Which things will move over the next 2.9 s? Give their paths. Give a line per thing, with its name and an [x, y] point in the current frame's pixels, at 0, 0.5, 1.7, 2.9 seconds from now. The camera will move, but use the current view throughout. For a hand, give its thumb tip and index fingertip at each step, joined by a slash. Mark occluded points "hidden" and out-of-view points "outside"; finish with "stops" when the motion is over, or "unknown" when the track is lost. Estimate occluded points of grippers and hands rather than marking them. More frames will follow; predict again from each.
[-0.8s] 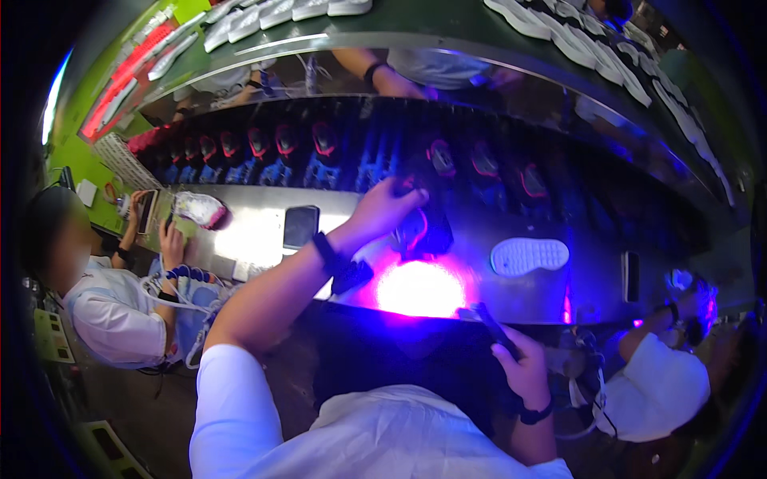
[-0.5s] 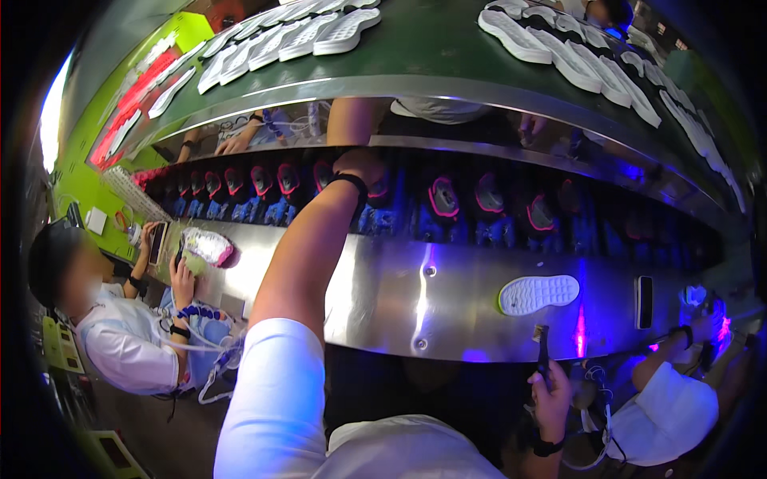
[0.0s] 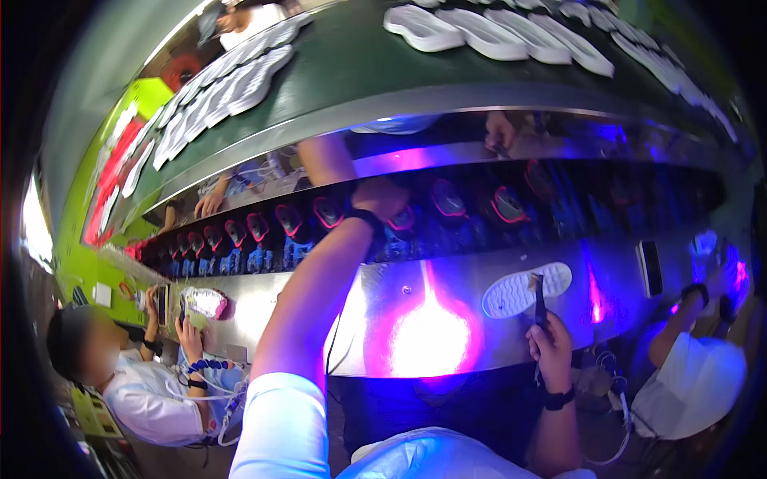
black shoe upper with pink collar: [447, 198] [433, 190] [405, 383] [421, 382]
black-handled brush: [539, 305] [553, 298] [439, 387] [473, 428]
left hand: [407, 188]/[392, 187] [454, 161]/[446, 154] [402, 436]/[393, 414] [429, 429]/[418, 400]
right hand: [536, 328]/[538, 312] [551, 323]/[554, 303] [442, 399]/[445, 383] [470, 440]/[468, 423]

